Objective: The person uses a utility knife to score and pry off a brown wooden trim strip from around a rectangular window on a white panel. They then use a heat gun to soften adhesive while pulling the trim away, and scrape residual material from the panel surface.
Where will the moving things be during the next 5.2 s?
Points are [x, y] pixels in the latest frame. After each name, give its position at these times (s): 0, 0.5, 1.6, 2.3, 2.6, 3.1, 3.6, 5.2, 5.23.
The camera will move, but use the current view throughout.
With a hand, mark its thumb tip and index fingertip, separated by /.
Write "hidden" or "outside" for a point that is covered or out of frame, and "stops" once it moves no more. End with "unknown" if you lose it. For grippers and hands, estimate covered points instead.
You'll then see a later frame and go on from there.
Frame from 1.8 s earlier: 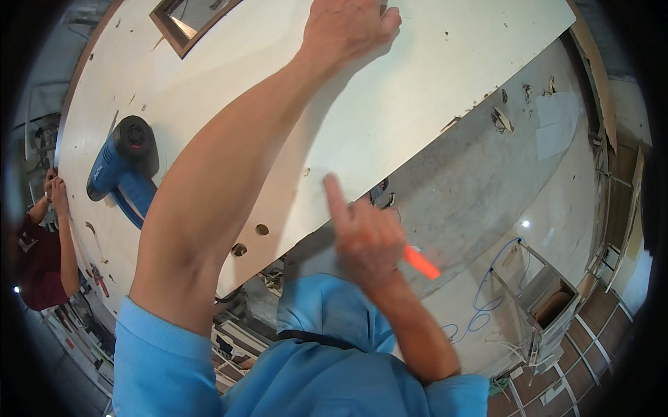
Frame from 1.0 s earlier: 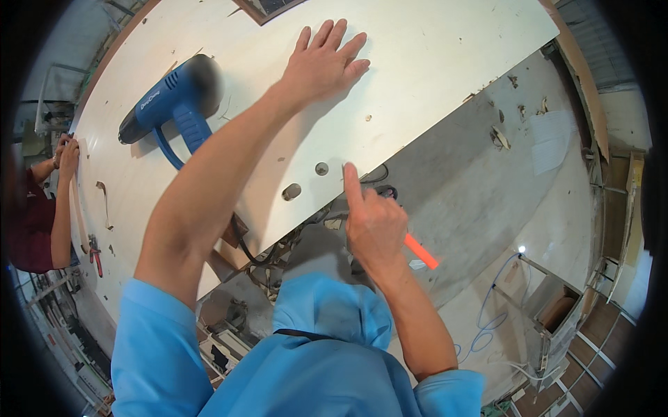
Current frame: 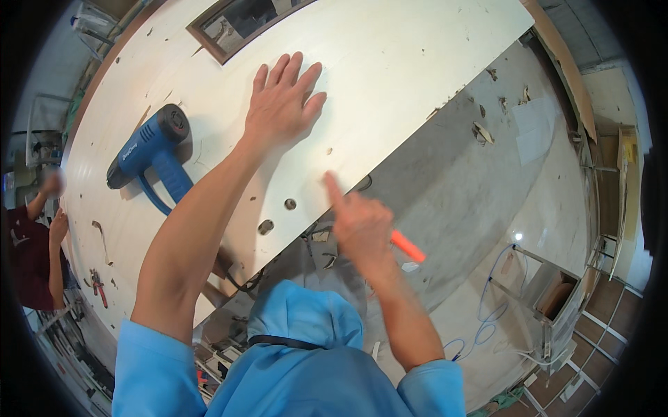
orange utility knife: [403, 244] [491, 160] [469, 173] [492, 165] [485, 174] [493, 162] [497, 153] [500, 148] [508, 144]
left hand: [318, 96]/[315, 66] [305, 106]/[308, 72] [302, 109]/[306, 73] unknown
right hand: [346, 209]/[331, 175] [448, 121]/[435, 93] [417, 154]/[398, 120] [446, 137]/[436, 102] [438, 152]/[422, 118] [447, 139]/[434, 103] [446, 133]/[438, 97] [450, 129]/[436, 94] [462, 116]/[449, 85]

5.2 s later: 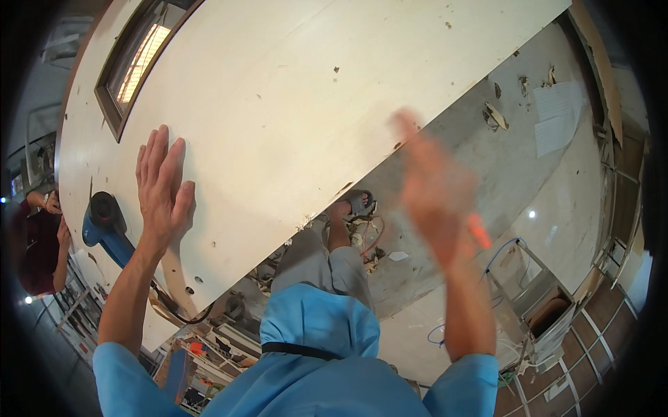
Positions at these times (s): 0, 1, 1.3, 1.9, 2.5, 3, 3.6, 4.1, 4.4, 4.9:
orange utility knife: [477, 228] [416, 250] [458, 248] [510, 191] [582, 118] [579, 105] [589, 21] outside outside [313, 52]
left hand: [186, 182]/[182, 138] [188, 179]/[184, 136] [191, 178]/[186, 136] [278, 197]/[241, 161] [559, 15]/outside outside unknown
right hand: [417, 163]/[398, 113] [333, 222]/[301, 186] [395, 183]/[388, 133] [509, 191]/[514, 171] [582, 115]/[577, 121] [581, 91]/[577, 85] unknown

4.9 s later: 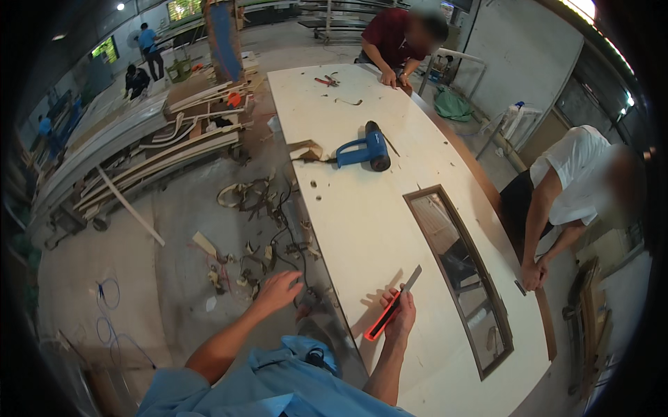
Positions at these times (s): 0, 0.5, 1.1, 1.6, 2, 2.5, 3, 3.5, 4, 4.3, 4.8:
orange utility knife: [392, 305] [381, 235] [397, 197] [401, 184] [399, 182] [392, 195] [403, 195] [400, 195] [388, 210] [408, 190] [408, 193]
blue heat gun: [371, 149] [371, 149] [335, 120] [325, 106] stops
left hand: [301, 286]/[299, 273] [348, 178]/[348, 161] [318, 142]/[319, 128] [364, 158]/[375, 153] [384, 172]/[394, 169] [387, 182]/[395, 182] [394, 189]/[407, 186] [394, 186]/[407, 184] [376, 180]/[374, 176] [395, 186]/[404, 187] [392, 191]/[402, 192]
right hand: [404, 293]/[399, 287] [380, 233]/[380, 237] [395, 193]/[395, 203] [400, 181]/[399, 192] [399, 180]/[398, 190] [389, 193]/[404, 197] [391, 196]/[406, 196] [388, 197]/[401, 194] [385, 207]/[397, 213] [389, 191]/[403, 192] [389, 194]/[402, 193]

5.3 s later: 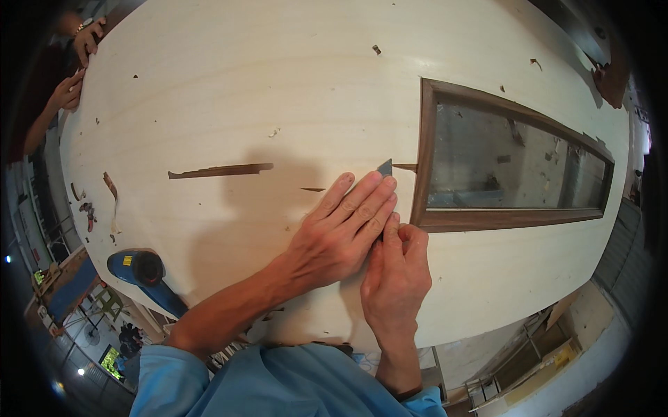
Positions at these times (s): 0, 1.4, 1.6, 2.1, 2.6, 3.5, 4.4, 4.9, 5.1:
orange utility knife: [385, 171] [393, 167] [397, 165] [401, 163] [388, 238] [392, 229] [392, 229] [395, 226] [396, 225]
right hand: [378, 244]/[390, 216] [382, 242]/[392, 210] [382, 242]/[392, 210] [384, 240]/[392, 210] [374, 273]/[397, 234] [375, 271]/[400, 234] [374, 274]/[399, 237] [376, 269]/[405, 232] [375, 270]/[403, 232]

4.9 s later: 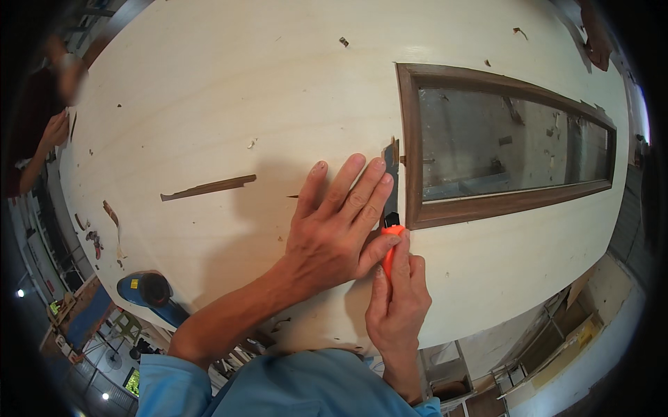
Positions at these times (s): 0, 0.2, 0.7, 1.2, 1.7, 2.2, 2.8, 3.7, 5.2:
orange utility knife: [391, 224] [393, 223] [394, 221] [398, 219] [394, 231] [411, 263] [412, 252] [406, 255] [410, 261]
left hand: [389, 235]/[379, 180] [391, 234]/[381, 179] [395, 231]/[382, 176] [403, 229]/[386, 173] [392, 221]/[390, 176] [401, 240]/[406, 201] [402, 232]/[406, 194] [391, 235]/[402, 195] [395, 245]/[404, 206]
right hand: [377, 271]/[403, 230] [376, 272]/[401, 230] [377, 267]/[404, 223] [383, 265]/[407, 221] [383, 268]/[408, 228] [398, 298]/[423, 258] [400, 287]/[427, 247] [397, 295]/[416, 255] [404, 300]/[422, 259]

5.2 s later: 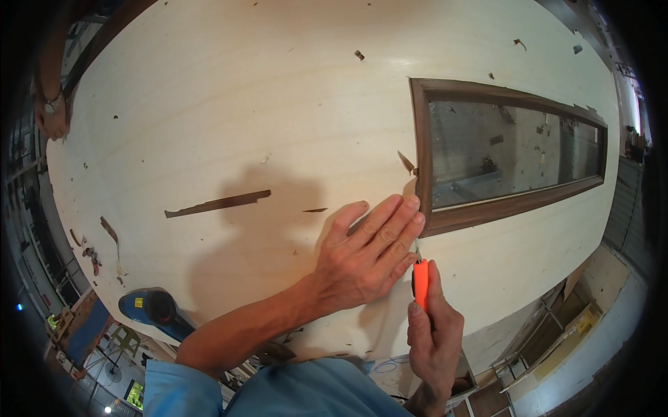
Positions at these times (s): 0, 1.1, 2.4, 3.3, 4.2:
orange utility knife: [421, 267] [405, 256] [411, 244] [402, 250] [532, 275]
left hand: [406, 253]/[414, 215] [394, 245]/[394, 213] [405, 234]/[403, 205] [391, 234]/[400, 211] [255, 299]/[251, 287]
right hand: [417, 304]/[431, 263] [385, 291]/[413, 257] [398, 282]/[419, 245] [381, 283]/[408, 253] [538, 280]/[546, 259]

